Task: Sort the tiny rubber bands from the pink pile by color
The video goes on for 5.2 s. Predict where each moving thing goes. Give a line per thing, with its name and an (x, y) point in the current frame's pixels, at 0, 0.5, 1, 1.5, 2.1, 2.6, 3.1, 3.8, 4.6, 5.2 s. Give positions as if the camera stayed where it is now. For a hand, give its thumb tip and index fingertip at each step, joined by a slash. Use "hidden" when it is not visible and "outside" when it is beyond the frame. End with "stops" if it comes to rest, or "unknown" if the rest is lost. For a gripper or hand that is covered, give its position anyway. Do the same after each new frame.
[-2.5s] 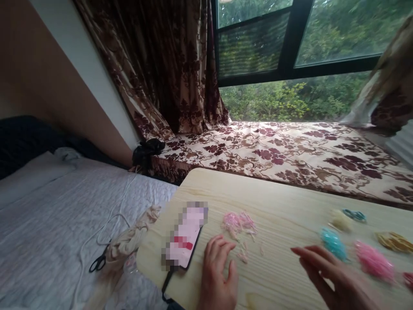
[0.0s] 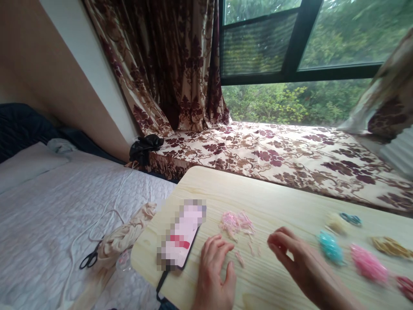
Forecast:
tiny pale yellow rubber band: (269, 244) (357, 221) (351, 219) hidden hidden hidden hidden hidden hidden hidden
tiny pale yellow rubber band: (239, 258) (239, 258) (239, 258) (239, 258) (239, 258) (246, 259) (239, 256) (280, 256) (348, 220) hidden
right hand: (271, 240)/(272, 251) (356, 219)/(356, 225) (352, 214)/(352, 223) (258, 276)/(254, 274) (243, 259)/(247, 271) (246, 260)/(247, 262) (243, 251)/(245, 260) (282, 255)/(286, 268) (350, 217)/(353, 224) unknown

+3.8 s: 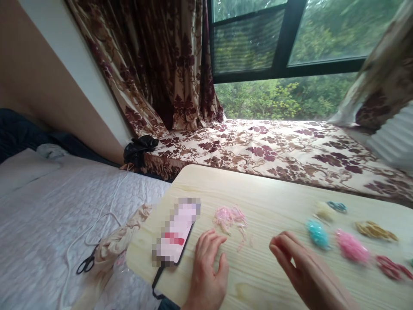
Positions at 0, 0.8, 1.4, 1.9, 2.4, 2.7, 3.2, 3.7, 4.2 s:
tiny pale yellow rubber band: (270, 245) (334, 207) hidden hidden hidden hidden hidden hidden hidden
right hand: (272, 243)/(276, 256) (335, 204)/(339, 211) unknown

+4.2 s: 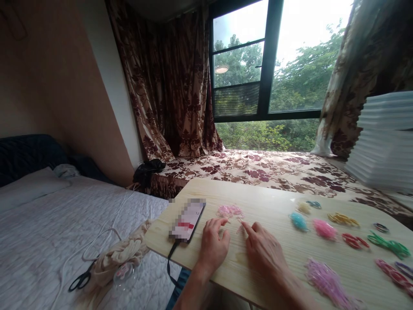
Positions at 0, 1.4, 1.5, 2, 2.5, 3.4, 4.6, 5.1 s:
tiny pale yellow rubber band: hidden (250, 230) (250, 230) (243, 221) (248, 222) (253, 227) (316, 199) hidden
left hand: (223, 230)/(228, 221) (225, 232)/(229, 222) (225, 232)/(229, 222) (224, 232)/(229, 221) (224, 232)/(229, 222) (225, 232)/(229, 222) (223, 237)/(226, 226) (223, 239)/(227, 227)
right hand: (252, 235)/(241, 223) (265, 232)/(249, 232) (263, 228)/(249, 227) (242, 222)/(242, 218) (245, 225)/(246, 218) (249, 229)/(251, 224) (319, 197)/(327, 208) (309, 194)/(319, 204)

